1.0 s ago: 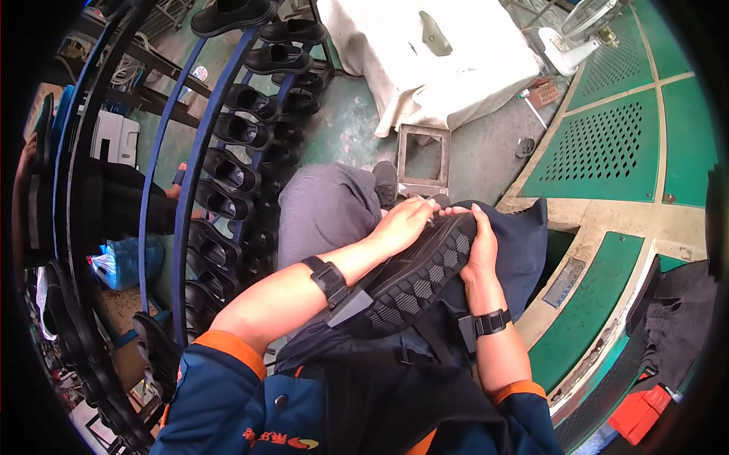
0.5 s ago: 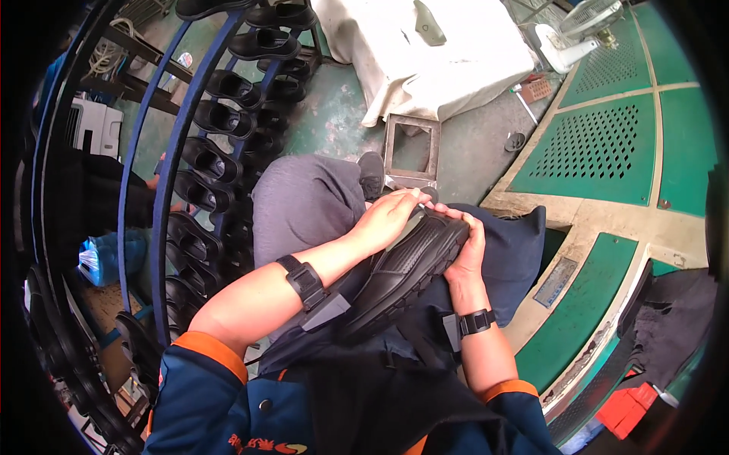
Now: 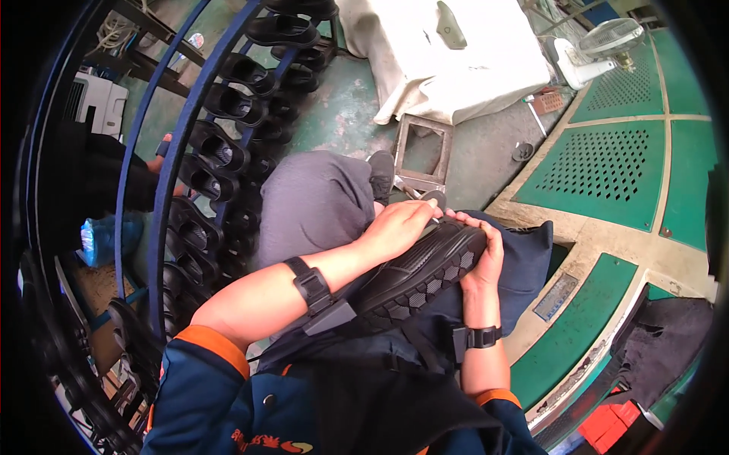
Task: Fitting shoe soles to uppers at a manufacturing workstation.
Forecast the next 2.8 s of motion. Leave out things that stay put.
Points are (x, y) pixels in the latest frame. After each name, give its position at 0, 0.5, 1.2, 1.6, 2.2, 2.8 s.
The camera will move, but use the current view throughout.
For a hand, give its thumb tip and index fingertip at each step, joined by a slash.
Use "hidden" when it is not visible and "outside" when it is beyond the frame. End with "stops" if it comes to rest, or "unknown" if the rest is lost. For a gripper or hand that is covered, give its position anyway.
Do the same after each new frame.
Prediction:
black shoe with treaded sole: (417, 274) (401, 276) (401, 297) (426, 272) (428, 293) (251, 261)
left hand: (429, 201)/(433, 213) (434, 176)/(443, 185) (437, 218)/(459, 224) (407, 287)/(400, 255) (361, 404)/(371, 266) (247, 339)/(176, 220)
right hand: (486, 223)/(468, 220) (445, 207)/(426, 210) (450, 252)/(431, 246) (505, 177)/(477, 174) (483, 230)/(453, 218) (432, 149)/(381, 157)

